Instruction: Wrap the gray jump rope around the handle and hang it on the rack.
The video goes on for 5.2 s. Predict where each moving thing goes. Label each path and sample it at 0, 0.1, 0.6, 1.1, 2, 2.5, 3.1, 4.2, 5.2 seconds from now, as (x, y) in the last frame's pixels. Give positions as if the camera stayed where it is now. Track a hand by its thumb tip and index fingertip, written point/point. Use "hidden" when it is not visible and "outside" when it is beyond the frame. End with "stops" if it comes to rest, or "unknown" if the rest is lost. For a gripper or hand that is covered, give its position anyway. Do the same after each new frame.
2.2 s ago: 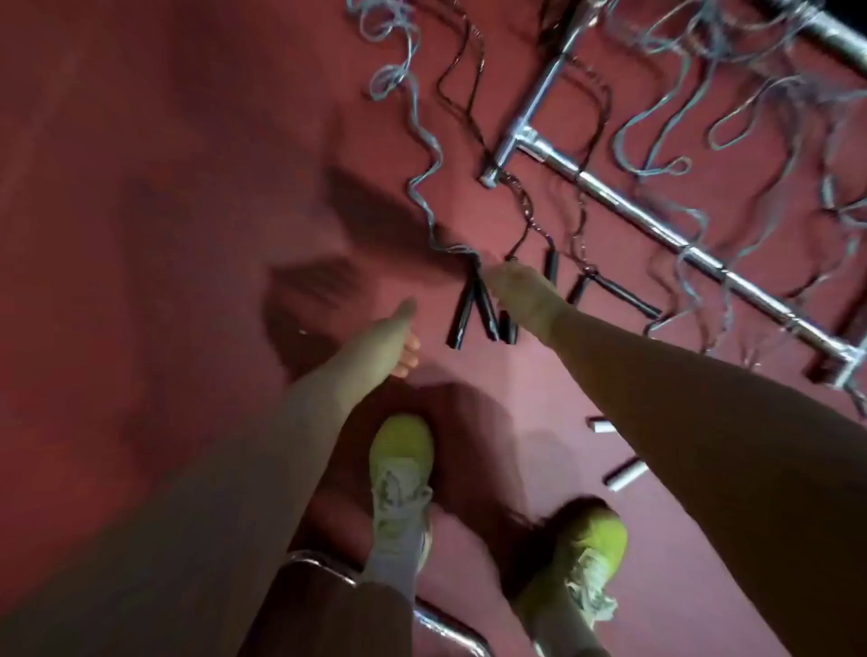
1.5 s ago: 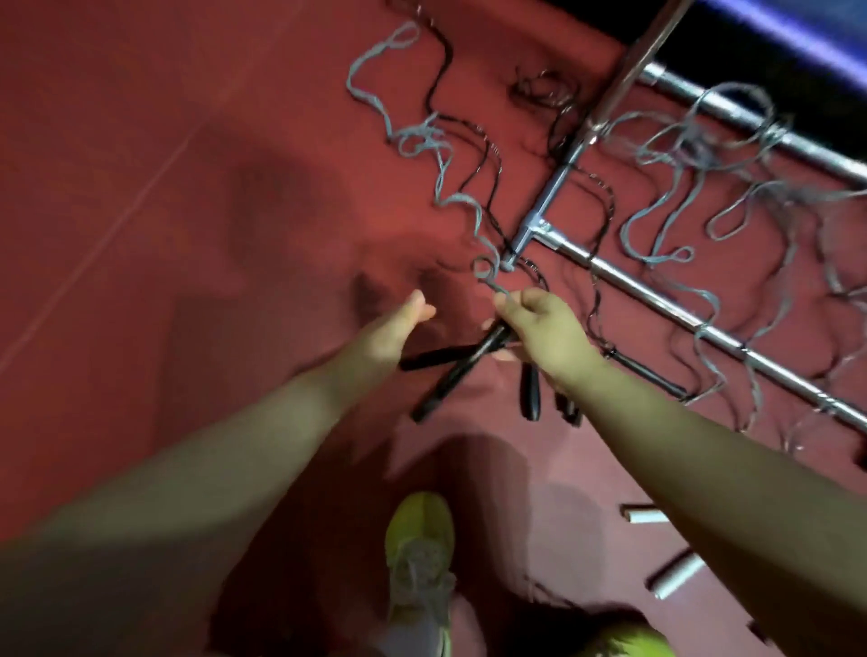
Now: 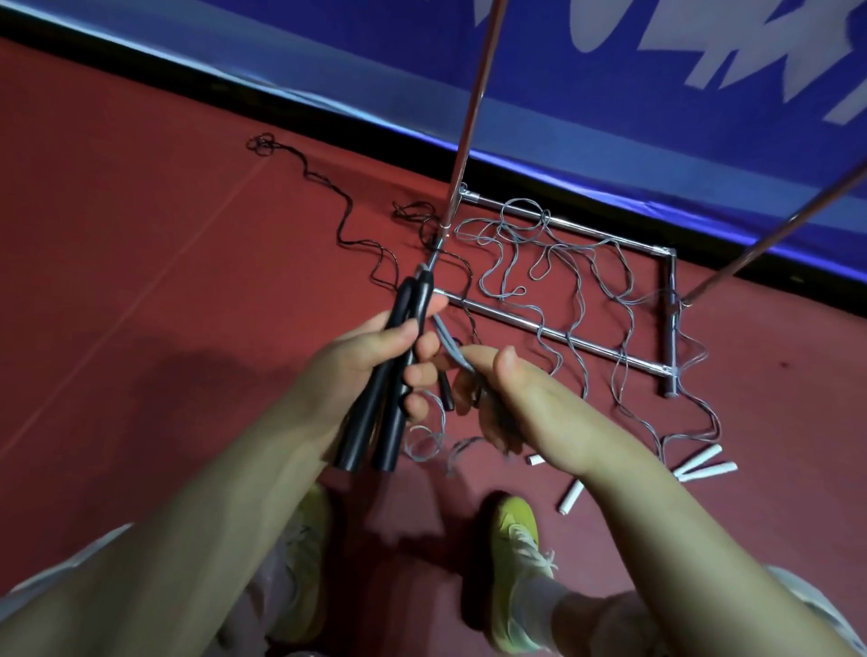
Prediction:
gray jump rope with black handles: (397, 345) (395, 345) (441, 429) (454, 392) (423, 379) (408, 378) (448, 431) (428, 379) (428, 392)
left hand: (426, 338)/(442, 322) (425, 340)/(442, 326) (462, 473)/(456, 451) (469, 415)/(505, 399) (441, 342)/(455, 357) (425, 345)/(427, 367) (470, 422)/(475, 427) (450, 389)/(461, 395) (457, 417)/(463, 382)
right hand: (493, 343)/(436, 379) (453, 356)/(448, 408) (465, 403)/(454, 409) (500, 320)/(467, 365) (461, 331)/(493, 384) (483, 406)/(506, 420) (472, 364)/(492, 388) (470, 317)/(448, 353) (450, 361)/(483, 394)

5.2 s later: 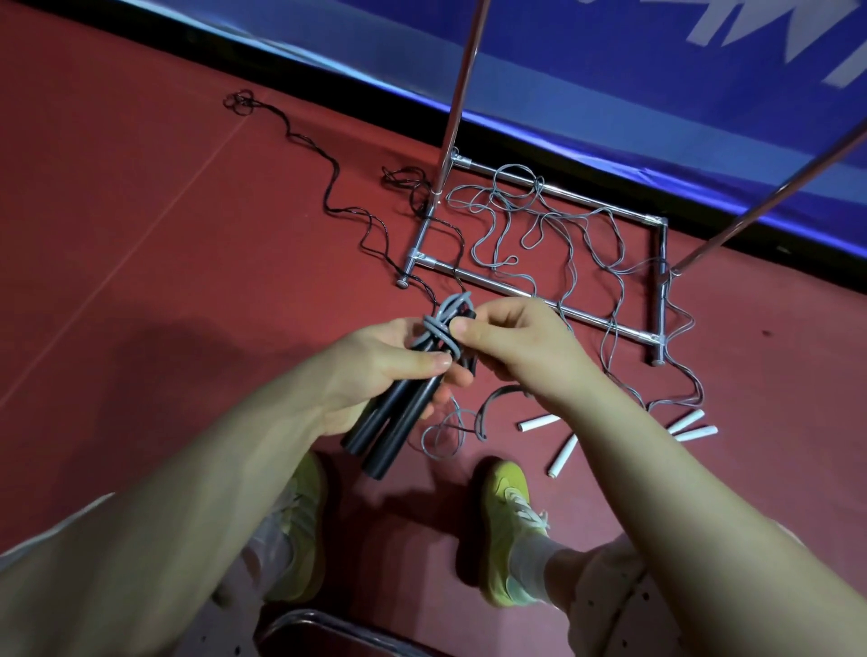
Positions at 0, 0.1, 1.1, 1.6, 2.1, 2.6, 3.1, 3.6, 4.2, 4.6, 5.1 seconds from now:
gray jump rope with black handles: (428, 352) (428, 353) (435, 398) (453, 371) (446, 337) (439, 354) (454, 348) (441, 348) (437, 350) (460, 346) (443, 335)
left hand: (458, 376)/(463, 342) (446, 397)/(466, 335) (436, 426)/(446, 417) (444, 408)/(465, 393) (464, 356)/(474, 397) (461, 384)/(425, 394) (440, 390)/(456, 385) (434, 322)/(454, 391) (446, 357)/(399, 360) (448, 330)/(482, 419) (444, 358)/(435, 385)
right hand: (450, 321)/(484, 353) (455, 320)/(480, 353) (480, 382)/(473, 390) (472, 309)/(469, 335) (472, 305)/(467, 331) (451, 316)/(443, 389) (461, 303)/(445, 357) (467, 309)/(461, 374) (452, 314)/(460, 380) (481, 303)/(460, 347) (470, 311)/(460, 379)

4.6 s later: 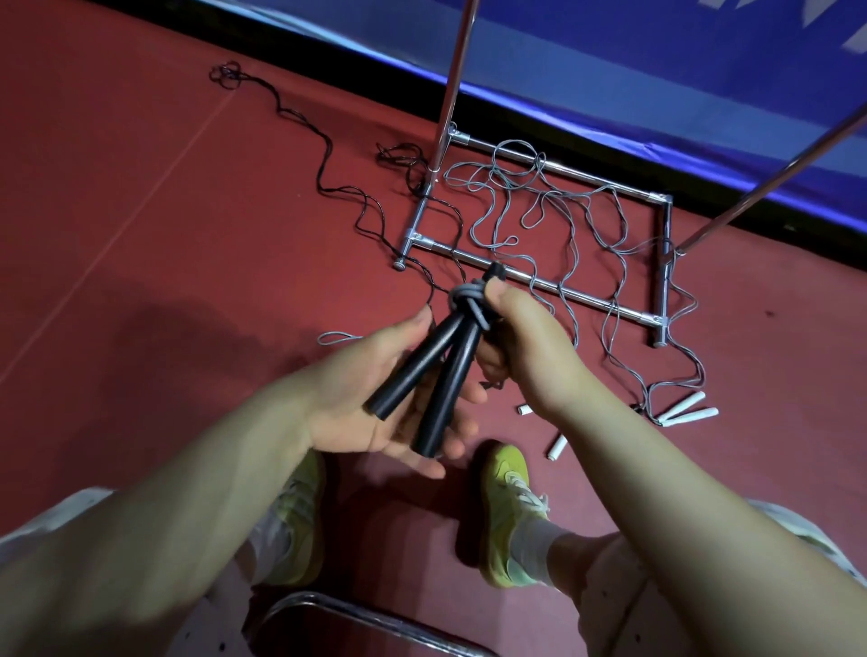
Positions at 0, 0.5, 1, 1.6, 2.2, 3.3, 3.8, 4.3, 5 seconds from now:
gray jump rope with black handles: (458, 331) (440, 319) (448, 334) (462, 318) (442, 338) (446, 323) (449, 333) (461, 322) (449, 329)
left hand: (445, 313)/(482, 407) (442, 343)/(432, 372) (446, 356)/(406, 353) (469, 338)/(474, 369) (452, 383)/(409, 370) (420, 322)/(403, 368) (461, 355)/(434, 372) (434, 309)/(472, 382) (435, 327)/(418, 367)
right hand: (480, 284)/(458, 332) (469, 293)/(458, 365) (454, 296)/(464, 362) (474, 268)/(456, 344) (449, 306)/(464, 377) (474, 291)/(454, 372) (464, 295)/(471, 353) (484, 291)/(480, 334) (475, 289)/(470, 377)

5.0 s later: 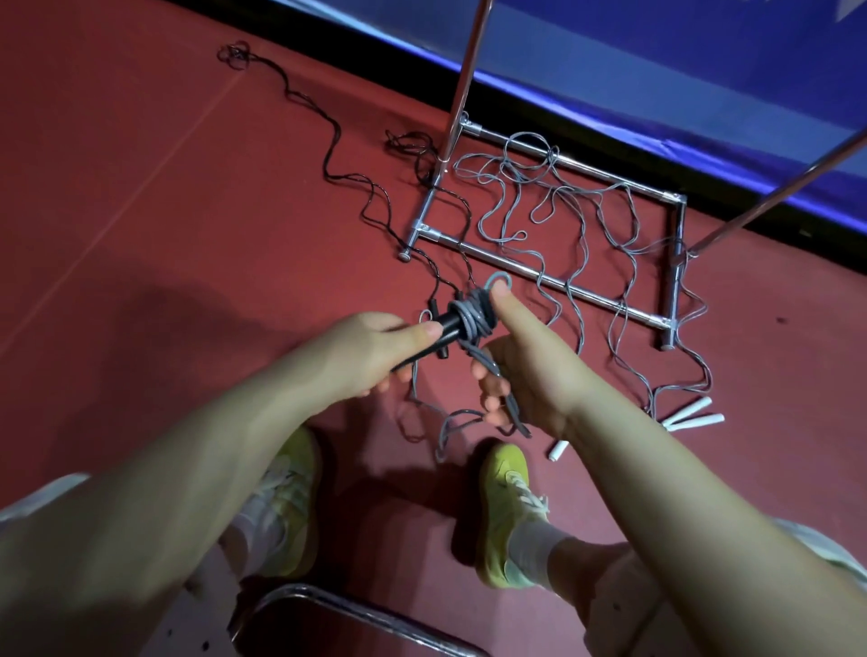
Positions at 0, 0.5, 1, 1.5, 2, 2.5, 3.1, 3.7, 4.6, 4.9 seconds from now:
gray jump rope with black handles: (457, 322) (461, 326) (468, 301) (459, 321) (455, 331) (488, 316) (465, 310) (471, 323) (475, 309) (463, 314)
left hand: (443, 320)/(423, 361) (456, 350)/(433, 365) (436, 293)/(470, 370) (444, 331)/(408, 369) (455, 356)/(433, 351) (441, 292)/(513, 391) (432, 302)/(457, 382) (458, 331)/(424, 347) (428, 297)/(471, 377) (422, 298)/(454, 377)
right hand: (486, 281)/(477, 374) (471, 301)/(479, 358) (488, 280)/(472, 341) (469, 307)/(466, 380) (470, 301)/(463, 354) (507, 301)/(488, 336) (492, 293)/(480, 355) (483, 293)/(461, 346) (495, 284)/(456, 331) (486, 295)/(496, 374)

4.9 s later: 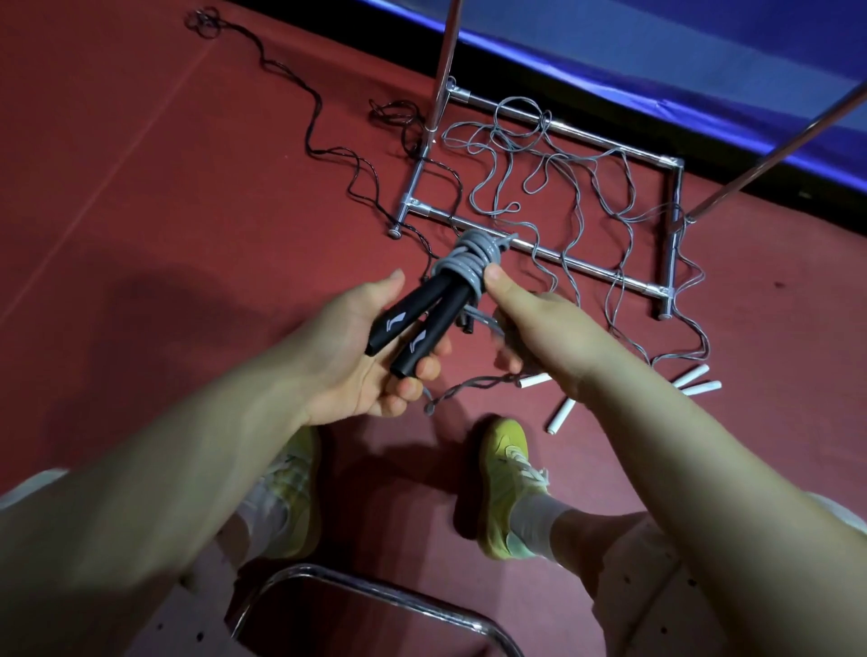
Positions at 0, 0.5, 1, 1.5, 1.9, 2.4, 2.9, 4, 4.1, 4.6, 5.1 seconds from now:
gray jump rope with black handles: (454, 284) (448, 274) (474, 290) (488, 274) (476, 273) (472, 267) (489, 274) (468, 290) (468, 294) (483, 277) (469, 281)
left hand: (409, 270)/(446, 351) (420, 272)/(406, 335) (452, 304)/(427, 327) (431, 266)/(475, 359) (445, 286)/(449, 341) (440, 301)/(411, 295) (408, 252)/(477, 371) (447, 323)/(411, 306) (458, 343)/(415, 321) (428, 270)/(463, 362) (447, 289)/(415, 342)
right hand: (477, 264)/(491, 347) (506, 243)/(453, 331) (498, 249)/(485, 304) (514, 239)/(475, 304) (499, 239)/(489, 323) (489, 246)/(462, 312) (514, 272)/(473, 283) (472, 265)/(457, 334) (471, 278)/(458, 330) (487, 268)/(474, 316) (480, 272)/(465, 344)

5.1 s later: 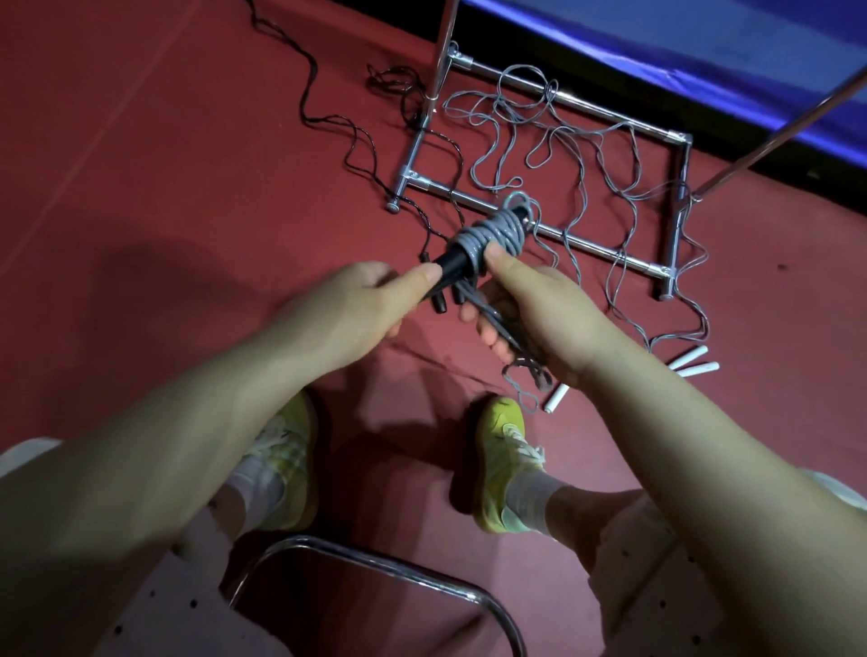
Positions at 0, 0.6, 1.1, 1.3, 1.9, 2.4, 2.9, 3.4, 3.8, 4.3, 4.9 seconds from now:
gray jump rope with black handles: (470, 249) (498, 249) (475, 256) (467, 274) (459, 280) (498, 254) (478, 251) (472, 268) (464, 274) (496, 255) (477, 257)
left hand: (447, 256)/(413, 314) (435, 258)/(483, 333) (435, 273)/(467, 341) (427, 282)/(452, 347) (432, 311)/(412, 287) (432, 234)/(466, 336) (435, 260)/(462, 337) (450, 279)/(442, 338) (443, 297)/(422, 328) (433, 243)/(467, 326) (424, 255)/(460, 348)
right hand: (482, 241)/(464, 316) (521, 245)/(497, 275) (485, 239)/(472, 301) (481, 260)/(487, 340) (467, 261)/(441, 327) (513, 236)/(470, 262) (487, 247)/(457, 282) (480, 250)/(482, 330) (471, 266)/(459, 331) (500, 244)/(459, 262) (479, 252)/(460, 294)

